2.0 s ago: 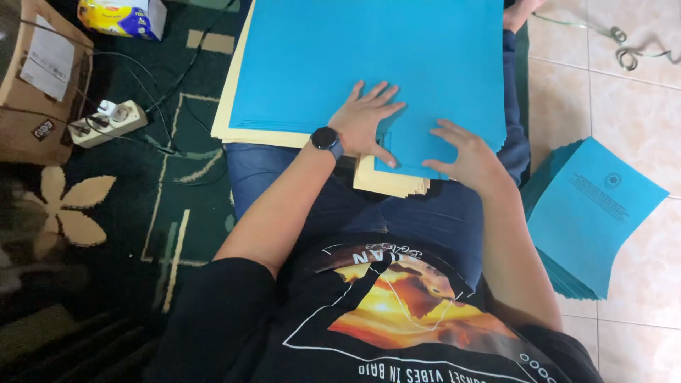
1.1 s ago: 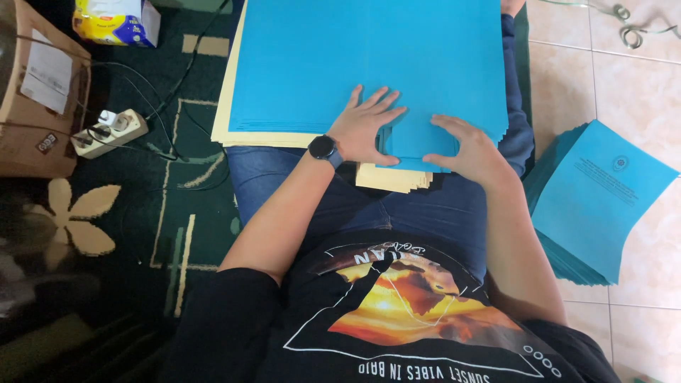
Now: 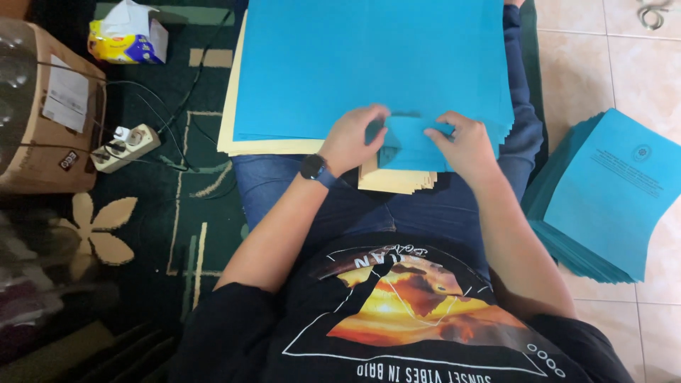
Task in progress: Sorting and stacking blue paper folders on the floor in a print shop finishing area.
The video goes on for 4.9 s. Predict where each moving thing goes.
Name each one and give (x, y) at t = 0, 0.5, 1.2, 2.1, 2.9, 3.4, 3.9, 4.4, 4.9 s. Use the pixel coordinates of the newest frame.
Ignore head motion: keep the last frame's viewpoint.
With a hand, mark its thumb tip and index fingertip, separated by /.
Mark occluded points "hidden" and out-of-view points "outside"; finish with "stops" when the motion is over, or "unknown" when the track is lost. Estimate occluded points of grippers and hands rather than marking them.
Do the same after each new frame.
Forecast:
blue paper folder: (372, 68) (361, 63) (358, 64) (330, 72) (338, 75) (348, 71) (403, 79) (399, 73) (399, 94)
left hand: (385, 131)/(388, 119) (381, 129)/(395, 115) (385, 140)/(386, 122) (395, 171)/(399, 117) (377, 179)/(402, 160) (378, 175)/(405, 167) (312, 137)/(332, 134) (288, 51)/(293, 32) (377, 104)/(360, 66)
right hand: (433, 135)/(439, 125) (405, 168)/(429, 128) (475, 157)/(475, 120) (411, 156)/(409, 127) (423, 88)/(450, 65) (438, 64)/(467, 42) (493, 105)/(528, 58) (496, 75)/(502, 64) (474, 88)/(478, 62)

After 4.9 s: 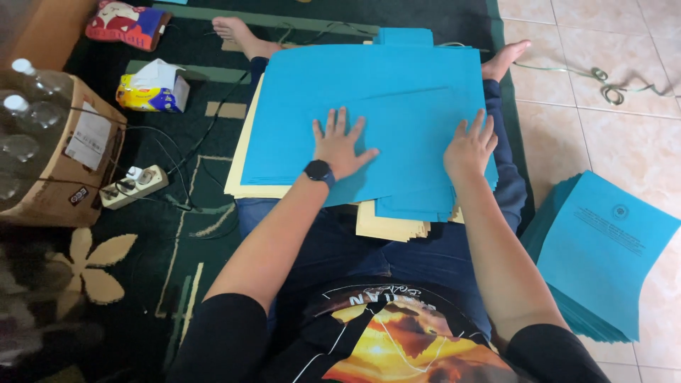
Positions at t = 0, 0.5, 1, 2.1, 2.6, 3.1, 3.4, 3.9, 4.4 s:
blue paper folder: (396, 145) (384, 152) (383, 153) (393, 144) (515, 129) (665, 216) (612, 236) (592, 236) (603, 248)
left hand: (376, 152)/(361, 121) (346, 135)/(338, 115) (356, 136)/(351, 116) (367, 203)/(365, 166) (382, 180)/(423, 162) (577, 220)/(574, 207) (540, 259)/(527, 246) (531, 264)/(515, 241) (523, 247)/(535, 244)
right hand: (462, 141)/(465, 120) (392, 129)/(398, 106) (387, 128)/(394, 103) (373, 189)/(381, 156) (554, 194)/(574, 178) outside (656, 304)/(658, 282) (619, 307)/(623, 296) (559, 242)/(565, 224)

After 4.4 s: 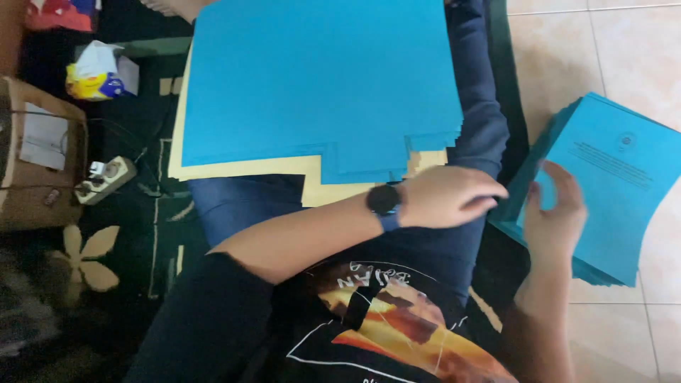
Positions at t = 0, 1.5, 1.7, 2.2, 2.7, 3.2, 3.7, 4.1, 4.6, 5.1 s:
blue paper folder: (325, 80) (306, 72) (310, 67) (291, 76) (284, 83) (271, 81) (278, 79) (282, 79) (288, 85) (315, 93)
left hand: (488, 200)/(504, 194) (357, 155)/(358, 125) (357, 147)/(358, 120) (340, 155)/(356, 124) (342, 160)/(361, 137) (367, 161)/(393, 138) (338, 171)/(370, 162) (339, 174)/(372, 165) (353, 182)/(374, 168) (303, 184)/(316, 172)
right hand: (537, 185)/(544, 164) (381, 154)/(383, 124) (364, 152)/(361, 124) (369, 147)/(355, 134) (446, 117)/(445, 98) (391, 139)/(389, 117) (386, 114)/(393, 83) (381, 81)/(402, 50) (389, 42)/(411, 12) (474, 81)/(476, 62)

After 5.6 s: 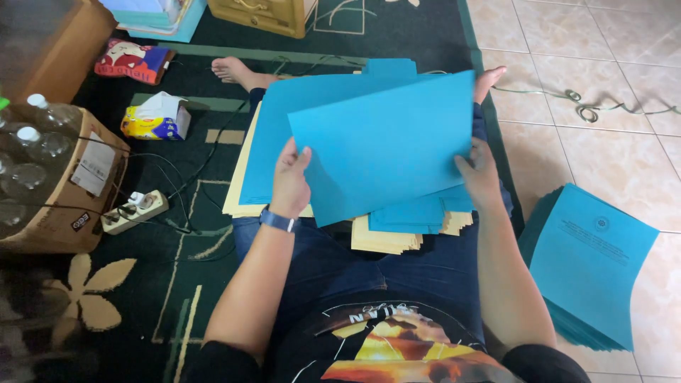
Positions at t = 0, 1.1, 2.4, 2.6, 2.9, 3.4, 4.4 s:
blue paper folder: (385, 147) (372, 167) (523, 145) (575, 167) (639, 225) (580, 249) (578, 255)
left hand: (306, 148)/(305, 130) (344, 156)/(324, 134) (430, 185)/(443, 171) (498, 190)/(501, 177) (550, 242)/(543, 229) (513, 288)/(510, 255) (489, 256)/(503, 247)
right hand: (459, 161)/(465, 141) (370, 139)/(372, 118) (499, 213)/(514, 194) (588, 247)/(600, 238) (668, 315)/(665, 300) (612, 330)/(624, 328) (504, 249)/(508, 228)

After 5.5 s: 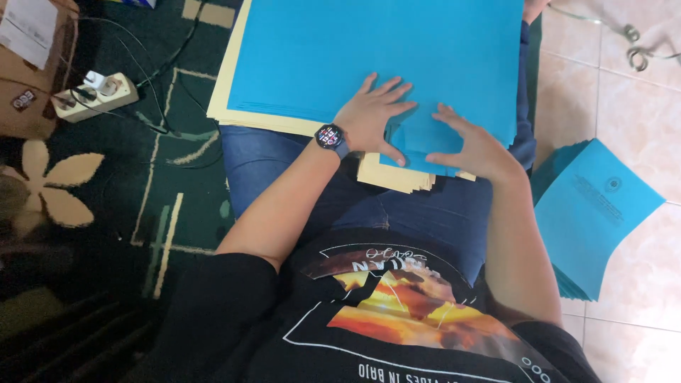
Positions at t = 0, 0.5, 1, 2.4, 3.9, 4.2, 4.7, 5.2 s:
blue paper folder: (378, 59) (389, 43) (387, 42) (387, 49) (365, 59) (380, 59) stops
left hand: (408, 168)/(416, 105) (415, 119)/(422, 82) (412, 116)/(421, 99) (425, 145)/(418, 103) (410, 150)/(444, 145) (401, 149)/(439, 159) (413, 163)/(448, 150) (416, 168)/(452, 152)
right hand: (430, 161)/(435, 116) (465, 129)/(470, 102) (411, 142)/(417, 112) (457, 127)/(483, 101) (456, 153)/(452, 141) (459, 104)/(480, 81) (465, 85)/(485, 66) (481, 63)/(504, 48)

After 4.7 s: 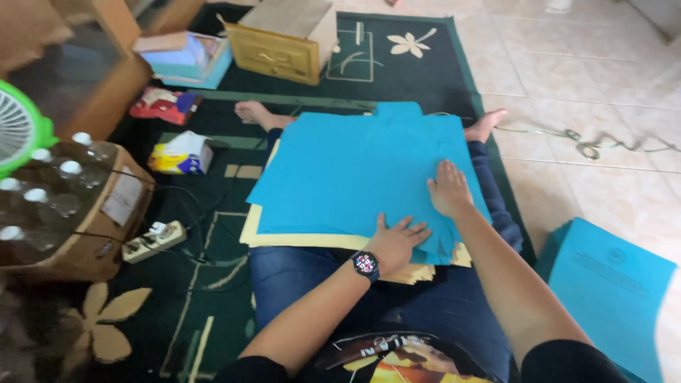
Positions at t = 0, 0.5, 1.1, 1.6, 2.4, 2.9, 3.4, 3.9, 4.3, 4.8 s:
blue paper folder: (362, 176) (361, 177) (359, 179) (416, 176) (404, 185) (400, 183) (399, 199) (394, 201) (397, 186) (394, 185)
left hand: (402, 246)/(429, 230) (405, 250)/(431, 230) (418, 249)/(431, 226) (388, 216)/(397, 214) (357, 183)/(358, 154) (409, 192)/(397, 170) (403, 204)/(390, 182) (409, 201)/(398, 179) (350, 170)/(338, 153) (359, 227)/(374, 207)
right hand: (430, 180)/(442, 164) (438, 163)/(452, 150) (426, 194)/(442, 175) (494, 200)/(510, 173) (452, 174)/(466, 163) (437, 180)/(453, 161) (435, 187)/(451, 167) (417, 170)/(430, 150) (411, 170)/(425, 151) (442, 194)/(453, 180)

